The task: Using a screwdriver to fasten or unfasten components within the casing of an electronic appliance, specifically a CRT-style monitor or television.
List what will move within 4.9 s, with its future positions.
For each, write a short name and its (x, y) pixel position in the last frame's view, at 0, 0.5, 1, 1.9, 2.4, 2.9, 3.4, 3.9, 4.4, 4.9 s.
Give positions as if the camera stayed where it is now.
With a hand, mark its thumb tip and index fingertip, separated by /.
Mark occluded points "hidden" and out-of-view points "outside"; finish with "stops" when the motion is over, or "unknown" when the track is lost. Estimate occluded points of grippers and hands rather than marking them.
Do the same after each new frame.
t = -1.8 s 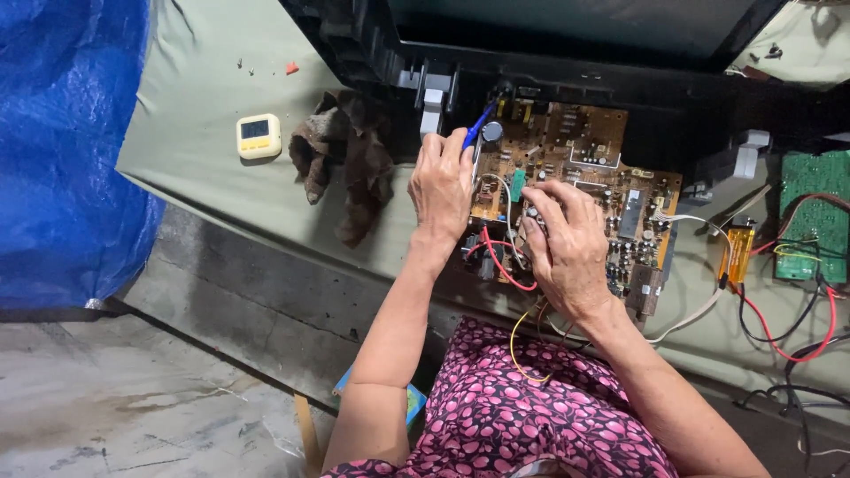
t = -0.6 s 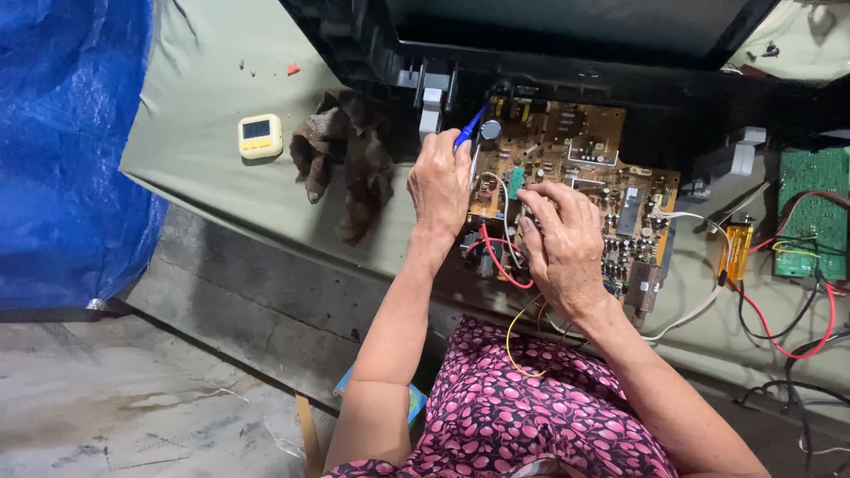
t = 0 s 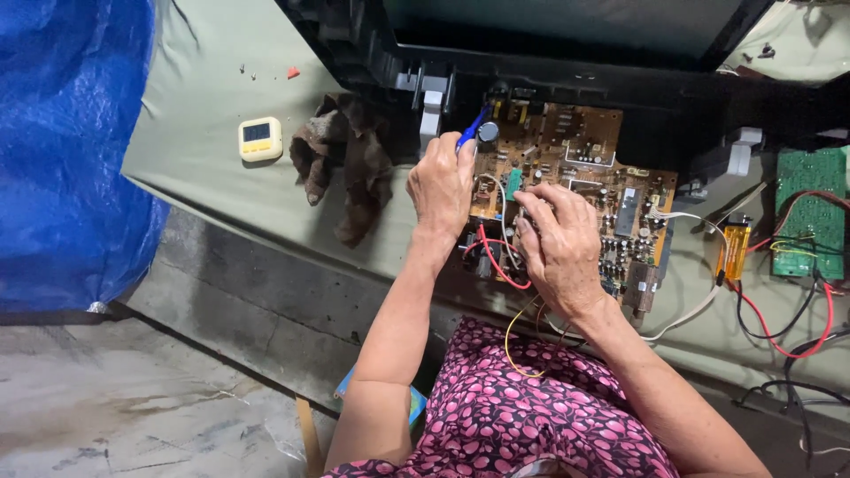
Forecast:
blue screwdriver: (466, 135) (459, 141) (475, 190) (540, 164) (510, 154) (502, 148) (504, 146) (505, 145) (502, 146) (520, 149)
left hand: (470, 141)/(462, 139) (449, 154)/(448, 153) (473, 214)/(475, 197) (476, 163)/(469, 141) stops
right hand: (520, 220)/(518, 194) (533, 212)/(527, 187) (480, 256)/(483, 228) (537, 191)/(541, 190) (508, 160)/(506, 173) (499, 151)/(502, 168) (498, 154)/(501, 165) (498, 154)/(499, 165) (491, 158)/(499, 170) (517, 173)/(539, 166)

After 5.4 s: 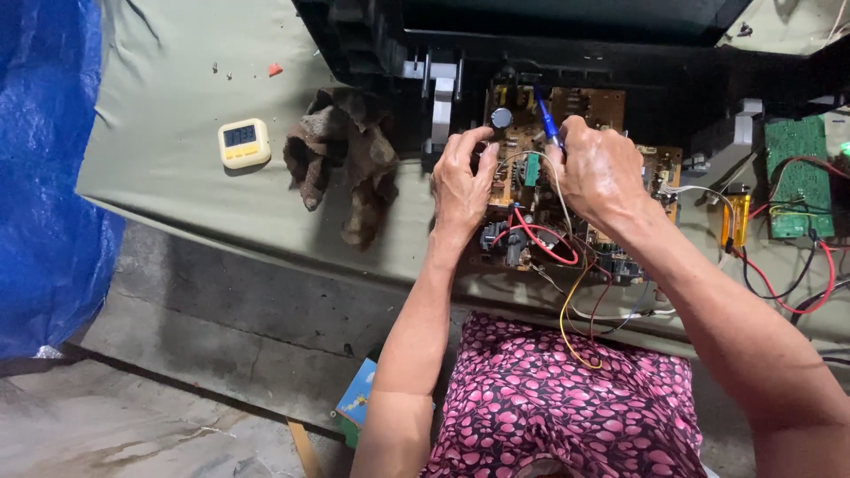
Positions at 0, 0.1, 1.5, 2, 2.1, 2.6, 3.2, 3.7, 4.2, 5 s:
blue screwdriver: (551, 130) (551, 129) (553, 128) (573, 113) (604, 112) (747, 192) (725, 275) (730, 245) (789, 251) (748, 253)
left hand: (492, 148)/(490, 134) (493, 147)/(491, 134) (494, 146)/(491, 132) (495, 147)/(492, 131) (495, 146)/(491, 132) (492, 197)/(484, 179) (497, 220)/(489, 205) (493, 234)/(487, 218) (629, 289)/(598, 252) (517, 221)/(486, 187)
right hand: (552, 149)/(568, 144) (552, 149)/(567, 145) (558, 144)/(557, 150) (583, 125)/(573, 128) (614, 128)/(601, 133) (750, 233)/(761, 221) (732, 298)/(744, 290) (739, 269)/(743, 261) (793, 281)/(815, 272) (666, 255)/(681, 226)

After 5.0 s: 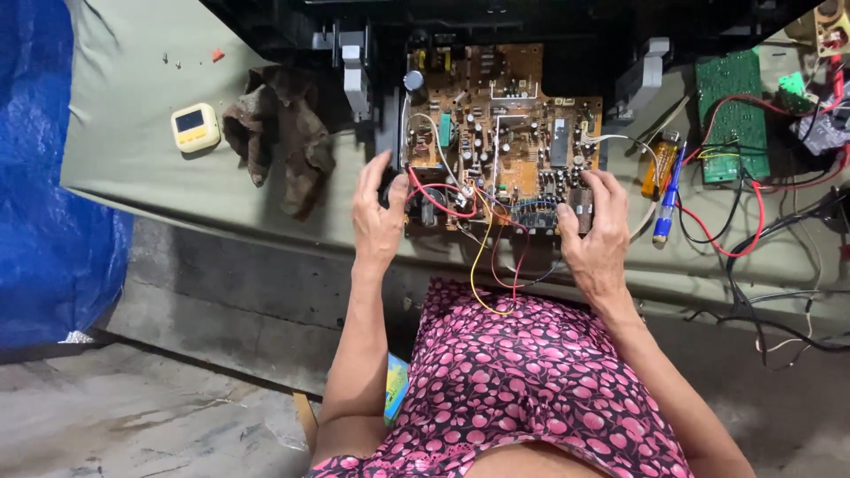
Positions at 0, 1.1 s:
left hand: (402, 177)/(387, 150) (443, 228)/(406, 173)

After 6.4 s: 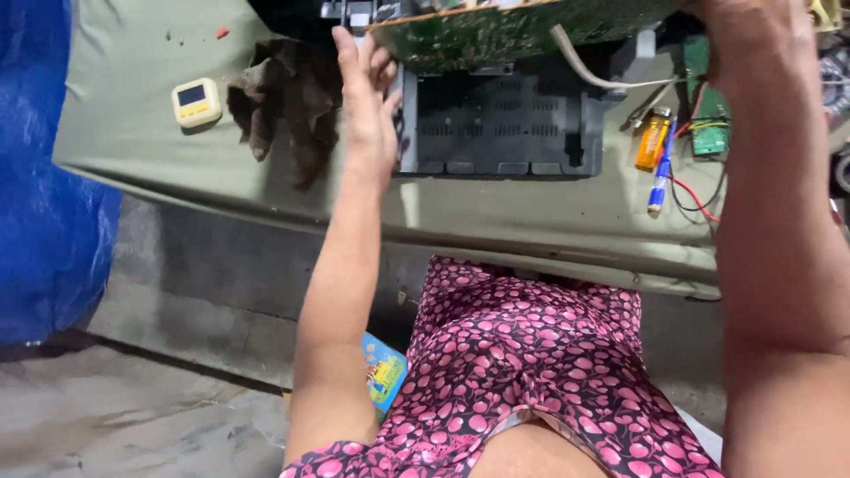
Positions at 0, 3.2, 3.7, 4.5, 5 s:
blue screwdriver: (661, 170) (661, 170) (668, 157) (610, 181) (559, 123)
large brown circuit board with wires: (525, 27) outside (813, 135) stops
left hand: (332, 47)/(379, 26) (834, 99)/(830, 91) (679, 217)/(678, 175) (597, 220)/(598, 193) (497, 159)/(503, 145)

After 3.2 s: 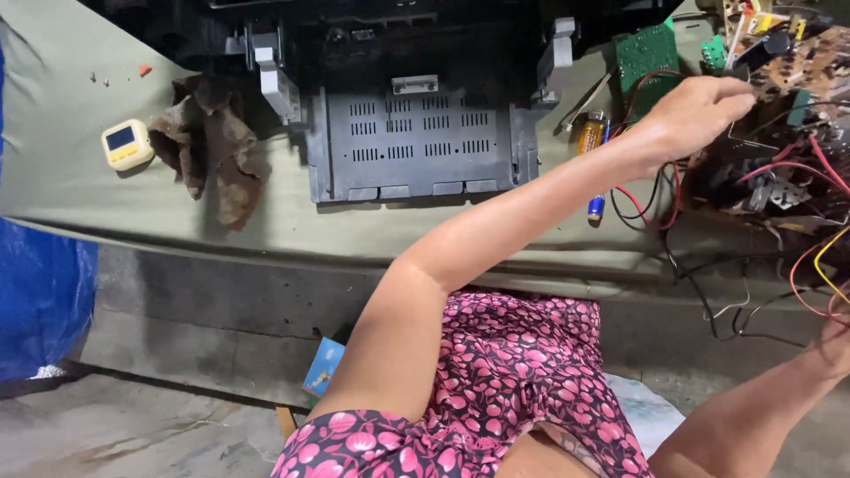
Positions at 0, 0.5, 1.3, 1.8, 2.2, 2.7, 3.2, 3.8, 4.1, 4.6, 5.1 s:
blue screwdriver: (600, 179) (601, 163) (529, 202) (460, 152) (444, 75) (426, 63) (420, 64) (426, 53) (420, 55) (431, 56) (421, 54)
large brown circuit board with wires: (790, 133) (740, 134) stops
left hand: (747, 103)/(750, 90) (615, 225)/(608, 184) (516, 243)/(520, 214) (392, 200)/(401, 182) (361, 183)/(361, 170) (361, 181)/(361, 170) (352, 108)/(348, 91) (414, 78)/(411, 41) (410, 73)/(410, 59) (415, 75)/(415, 59) (410, 74)/(414, 71)

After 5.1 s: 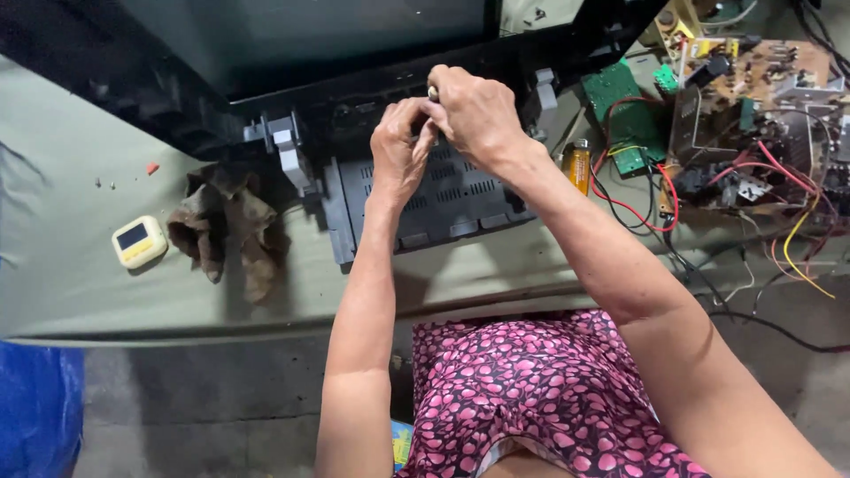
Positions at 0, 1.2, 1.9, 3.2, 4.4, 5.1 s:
blue screwdriver: (432, 104) (440, 107) (431, 95) (383, 113) stops
left hand: (429, 120)/(435, 117) (449, 118)/(438, 120) (438, 116)/(440, 112) (391, 124)/(386, 128) stops
right hand: (423, 102)/(440, 92) (431, 101)/(454, 90) (431, 94)/(429, 78) (388, 107)/(378, 96) (387, 109)/(390, 106) (405, 115)/(387, 106)

